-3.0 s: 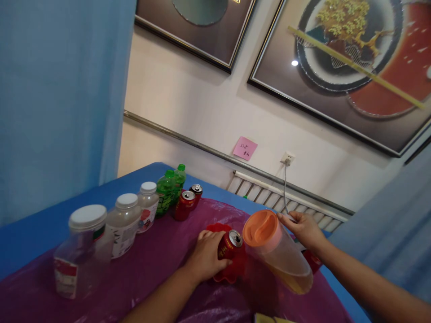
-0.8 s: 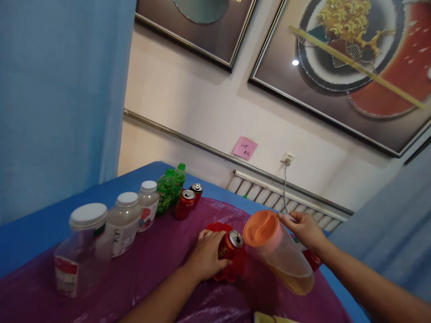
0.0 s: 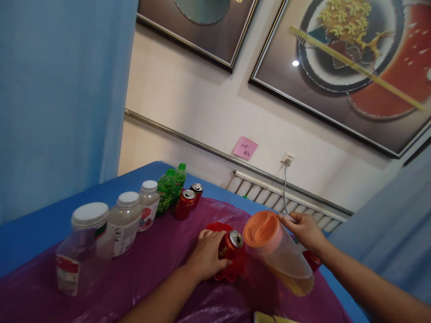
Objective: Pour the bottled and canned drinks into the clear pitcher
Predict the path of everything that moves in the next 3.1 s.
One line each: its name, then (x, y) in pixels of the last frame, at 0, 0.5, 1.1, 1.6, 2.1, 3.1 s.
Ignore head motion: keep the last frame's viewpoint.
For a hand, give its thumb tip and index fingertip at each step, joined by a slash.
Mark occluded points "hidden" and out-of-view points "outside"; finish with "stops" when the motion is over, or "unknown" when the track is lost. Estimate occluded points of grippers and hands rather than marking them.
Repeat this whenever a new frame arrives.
clear pitcher with orange lid: (279, 253) (278, 253) (272, 253) (271, 244) (277, 243) (285, 243)
red drink can: (230, 246) (231, 246) (231, 244) (234, 232) (239, 229) (280, 262)
left hand: (230, 267)/(230, 239) (230, 267)/(231, 239) (229, 263)/(229, 234) (234, 245)/(228, 225) (233, 238)/(226, 219) (239, 271)/(241, 234)
right hand: (279, 216)/(294, 229) (278, 216)/(292, 229) (278, 219)/(293, 233) (299, 226)/(302, 244) (314, 234)/(308, 248) (257, 278)/(265, 249)

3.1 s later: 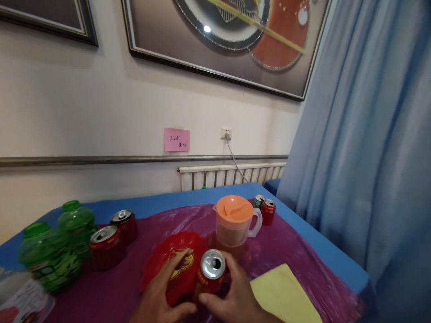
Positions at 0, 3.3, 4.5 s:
red drink can: (210, 277) (281, 230) (281, 230)
red drink can: (108, 248) (127, 252) (170, 255)
left hand: (191, 298)/(186, 253) (140, 242)/(124, 233) (176, 268)/(167, 242)
right hand: (203, 300)/(210, 257) outside/(171, 300) (221, 288)/(224, 257)

